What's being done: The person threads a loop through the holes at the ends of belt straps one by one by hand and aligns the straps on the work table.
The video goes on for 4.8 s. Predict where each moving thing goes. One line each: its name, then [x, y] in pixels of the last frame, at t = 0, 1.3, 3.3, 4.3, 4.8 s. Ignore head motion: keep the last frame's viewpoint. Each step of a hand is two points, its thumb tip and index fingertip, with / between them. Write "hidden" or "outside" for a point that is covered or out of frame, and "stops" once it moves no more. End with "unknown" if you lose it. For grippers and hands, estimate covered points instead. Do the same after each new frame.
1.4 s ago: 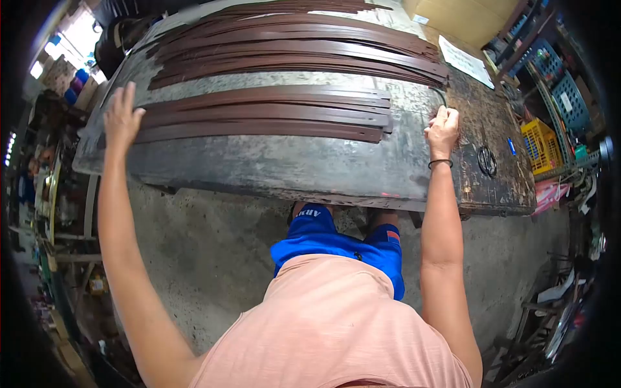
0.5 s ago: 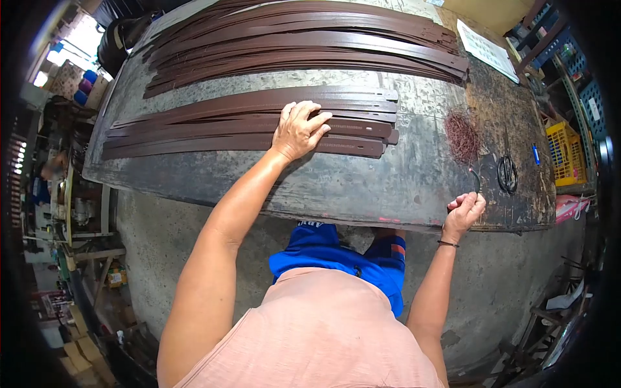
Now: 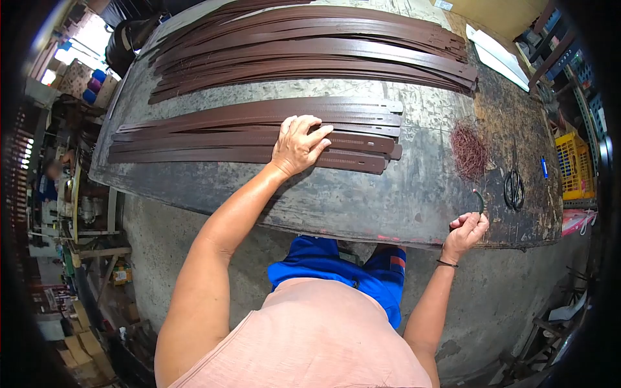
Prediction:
brown leather belt strap: hidden [306, 45] [421, 222] [422, 221] [399, 214]
short curved dark green cord: [480, 202] [480, 200] [527, 238] hidden hidden
left hand: [328, 142]/[328, 127] [364, 58]/[350, 53] [352, 227]/[351, 194] [361, 214]/[364, 198] [361, 214]/[359, 210]
right hand: [477, 214]/[471, 214] [477, 212]/[474, 208] [523, 250]/[521, 244] [444, 310]/[442, 309] [430, 304]/[425, 305]

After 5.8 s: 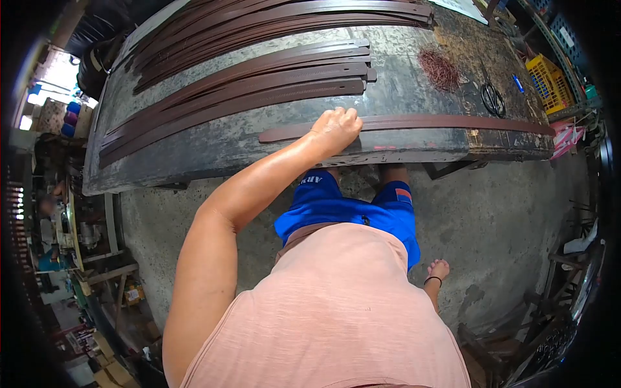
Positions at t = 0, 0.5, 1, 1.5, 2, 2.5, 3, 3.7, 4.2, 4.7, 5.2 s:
brown leather belt strap: [411, 121] [412, 121] [410, 121] [415, 122] [413, 122] [414, 122] [414, 122] [415, 122] [415, 122] [455, 119] [455, 119]
short curved dark green cord: hidden hidden [439, 112] [374, 118] [372, 118] [373, 118] [372, 118] [372, 119] [372, 119] [421, 101] [422, 102]
left hand: [350, 128]/[348, 127] [350, 122]/[349, 121] [350, 125]/[349, 122] [350, 126]/[349, 123] [350, 126]/[348, 123] [350, 125]/[349, 123] [349, 125]/[348, 123] [350, 125]/[349, 123] [350, 123]/[349, 121] [419, 45]/[419, 43] [451, 41]/[437, 33]
right hand: [439, 261]/[441, 257] [453, 264]/[453, 260] [444, 130]/[446, 127] [383, 127]/[386, 124] [382, 127]/[386, 125] [382, 128]/[386, 126] [382, 128]/[386, 126] [382, 129]/[386, 128] [383, 128]/[386, 127] [428, 114]/[429, 116] [426, 115]/[429, 115]

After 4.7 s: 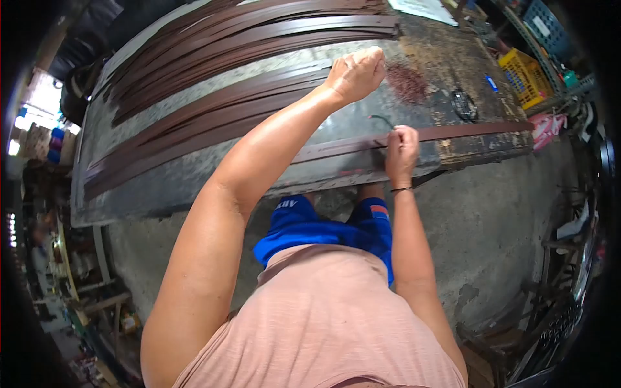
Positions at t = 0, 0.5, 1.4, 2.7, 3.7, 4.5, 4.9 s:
brown leather belt strap: [422, 134] [422, 134] [375, 141] [377, 137] [382, 140] [380, 139] [377, 139]
left hand: [378, 63]/[377, 61] [412, 54]/[397, 47] [314, 163]/[316, 158] [306, 152]/[310, 145] [320, 159]/[314, 143] [309, 150]/[308, 148] [312, 152]/[310, 149]
right hand: [393, 132]/[395, 133] [392, 133]/[395, 133] [401, 129]/[399, 133] [433, 255]/[435, 253] [422, 261]/[425, 259] [428, 272]/[427, 269] [441, 276]/[437, 274]

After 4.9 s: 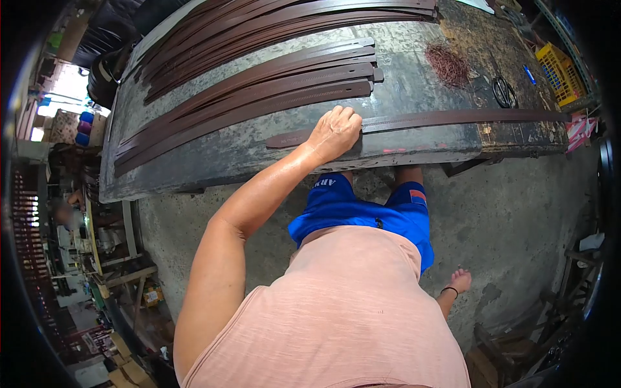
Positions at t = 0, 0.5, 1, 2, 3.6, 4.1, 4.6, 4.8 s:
short curved dark green cord: hidden [442, 114] [378, 120] stops
right hand: [470, 270]/[466, 267] [453, 133]/[454, 131] [389, 128]/[392, 125] stops

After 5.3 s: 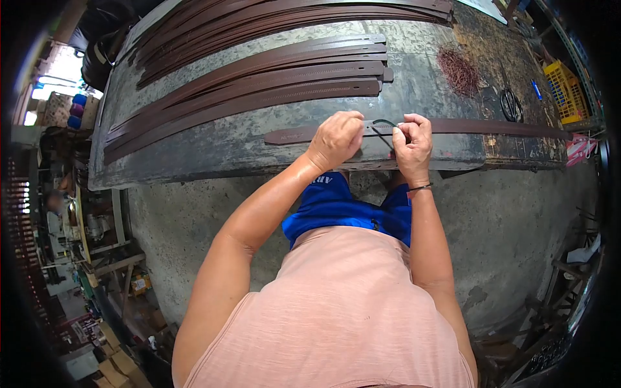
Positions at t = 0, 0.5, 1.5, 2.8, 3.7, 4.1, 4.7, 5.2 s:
left hand: [361, 133]/[362, 128] [358, 128]/[356, 124] [353, 125]/[352, 121] [463, 63]/[474, 38] [369, 127]/[358, 123] [355, 121]/[358, 108] [352, 121]/[357, 107] [350, 123]/[356, 109]
right hand: [397, 130]/[400, 129] [394, 132]/[398, 130] [396, 133]/[399, 131] [471, 122]/[465, 122] [451, 120]/[448, 121] [397, 134]/[400, 132] stops

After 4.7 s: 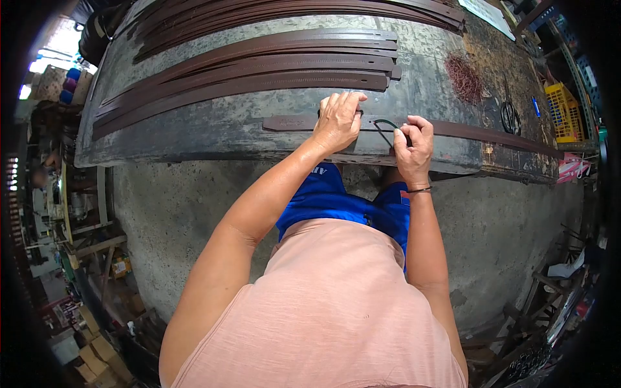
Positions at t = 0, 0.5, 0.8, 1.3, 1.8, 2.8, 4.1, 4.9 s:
brown leather belt strap: [433, 128] [436, 128] [421, 126] [444, 134] [356, 113] [270, 112] [274, 122] [272, 122]
short curved dark green cord: [388, 121] [391, 119] [420, 114] [498, 191] hidden hidden hidden [469, 122]
left hand: [357, 113]/[364, 100] [355, 115]/[363, 101] [364, 134]/[375, 123] [341, 132]/[356, 112] [260, 107]/[258, 90] [278, 112]/[272, 96] [393, 138]/[396, 136] [395, 134]/[399, 131]
right hand: [398, 131]/[401, 130] [401, 130]/[404, 129] [427, 127]/[423, 129] [493, 202]/[491, 200] [456, 243]/[453, 244] [433, 251]/[433, 251] [437, 259]/[436, 258] [471, 138]/[467, 132]

